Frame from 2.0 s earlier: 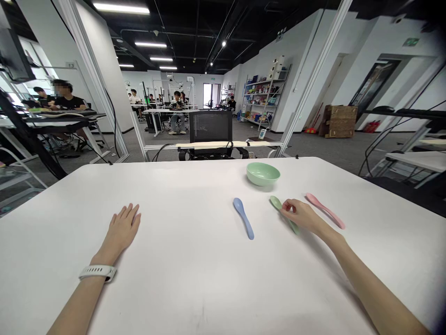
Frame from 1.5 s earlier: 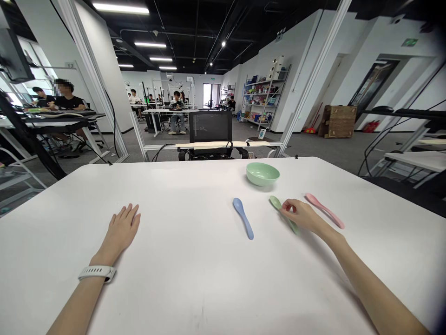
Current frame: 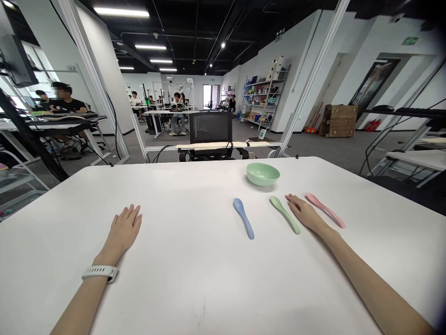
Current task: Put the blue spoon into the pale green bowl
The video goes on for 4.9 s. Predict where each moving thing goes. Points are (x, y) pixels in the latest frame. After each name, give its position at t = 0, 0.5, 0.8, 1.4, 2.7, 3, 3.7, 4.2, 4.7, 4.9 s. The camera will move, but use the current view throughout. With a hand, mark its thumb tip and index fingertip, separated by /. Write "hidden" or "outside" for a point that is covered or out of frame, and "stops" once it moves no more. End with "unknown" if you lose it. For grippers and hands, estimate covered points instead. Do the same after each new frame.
blue spoon: (245, 218) (245, 218) (245, 218) (244, 215) (271, 178) (273, 178) (273, 178) (273, 178) (266, 177) (269, 164)
right hand: (288, 202)/(281, 199) (288, 203)/(281, 199) (291, 196)/(284, 192) (237, 216)/(235, 208) (276, 169)/(272, 163) (292, 184)/(284, 179) (286, 201)/(278, 199) (275, 170)/(273, 173) (268, 174)/(267, 175) (274, 166)/(271, 166)

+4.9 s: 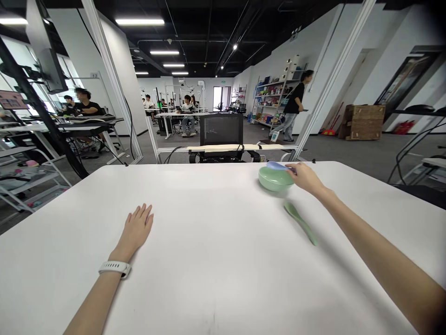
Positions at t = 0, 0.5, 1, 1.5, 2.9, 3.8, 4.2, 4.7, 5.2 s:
blue spoon: (283, 167) (298, 208) (268, 211) (256, 212) (301, 218) (299, 217) (303, 221) stops
pale green spoon: (300, 222) (300, 222) (270, 223) (256, 225) stops
right hand: (288, 170)/(285, 170) (294, 216)/(300, 221) (271, 220)/(273, 224) (257, 222)/(259, 225) (300, 219)/(302, 223) (302, 218)/(304, 223) (278, 219)/(270, 212) (261, 230)/(251, 226) (260, 232)/(250, 226)

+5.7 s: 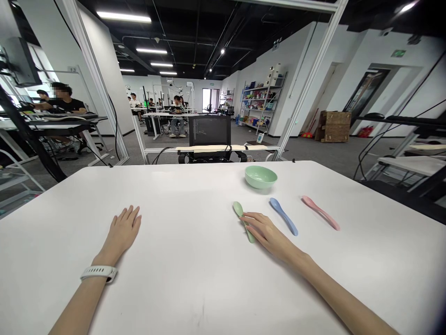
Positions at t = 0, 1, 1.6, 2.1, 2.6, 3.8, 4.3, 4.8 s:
blue spoon: (284, 216) (284, 216) (284, 216) (284, 216) (293, 202) (269, 180) stops
right hand: (248, 226)/(238, 220) (288, 206)/(280, 204) (288, 206)/(279, 204) (282, 205)/(283, 201) (293, 203)/(294, 201) (280, 175)/(276, 169) (281, 206)/(276, 203) (287, 190)/(280, 186)

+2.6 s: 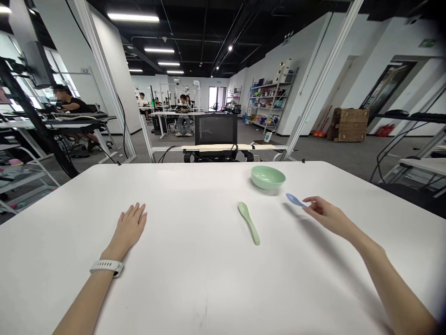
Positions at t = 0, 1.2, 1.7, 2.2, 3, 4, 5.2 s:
blue spoon: (302, 204) (277, 181) (277, 181) (277, 181) (271, 180) (290, 217) (291, 218)
right hand: (302, 205)/(304, 203) (288, 176)/(285, 169) (289, 208)/(283, 204) (296, 191)/(288, 187) (272, 180)/(272, 181) (287, 219)/(290, 223) (281, 216)/(290, 223)

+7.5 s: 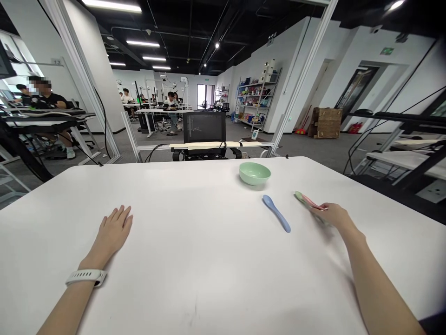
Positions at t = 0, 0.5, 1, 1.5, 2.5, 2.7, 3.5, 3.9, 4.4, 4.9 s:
pink spoon: (314, 205) (317, 201) (241, 213) (242, 213) (237, 211) (238, 211) (239, 217) stops
right hand: (312, 208)/(318, 210) (310, 198)/(315, 203) (242, 210)/(249, 220) (241, 213)/(240, 215) (235, 212)/(234, 223) (235, 211)/(233, 219) (296, 189)/(292, 191) (260, 200)/(254, 197) (240, 217)/(233, 219) (240, 217)/(232, 219)

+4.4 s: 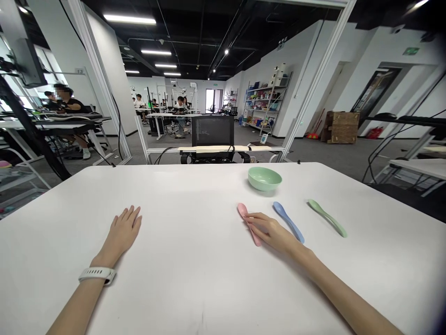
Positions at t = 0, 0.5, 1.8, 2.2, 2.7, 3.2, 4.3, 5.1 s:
right hand: (249, 223)/(242, 225) (249, 224)/(241, 225) (250, 224)/(241, 224) (250, 224)/(241, 223) (250, 224)/(240, 223) (250, 224)/(241, 224) (294, 203)/(287, 197) (290, 208)/(283, 205)

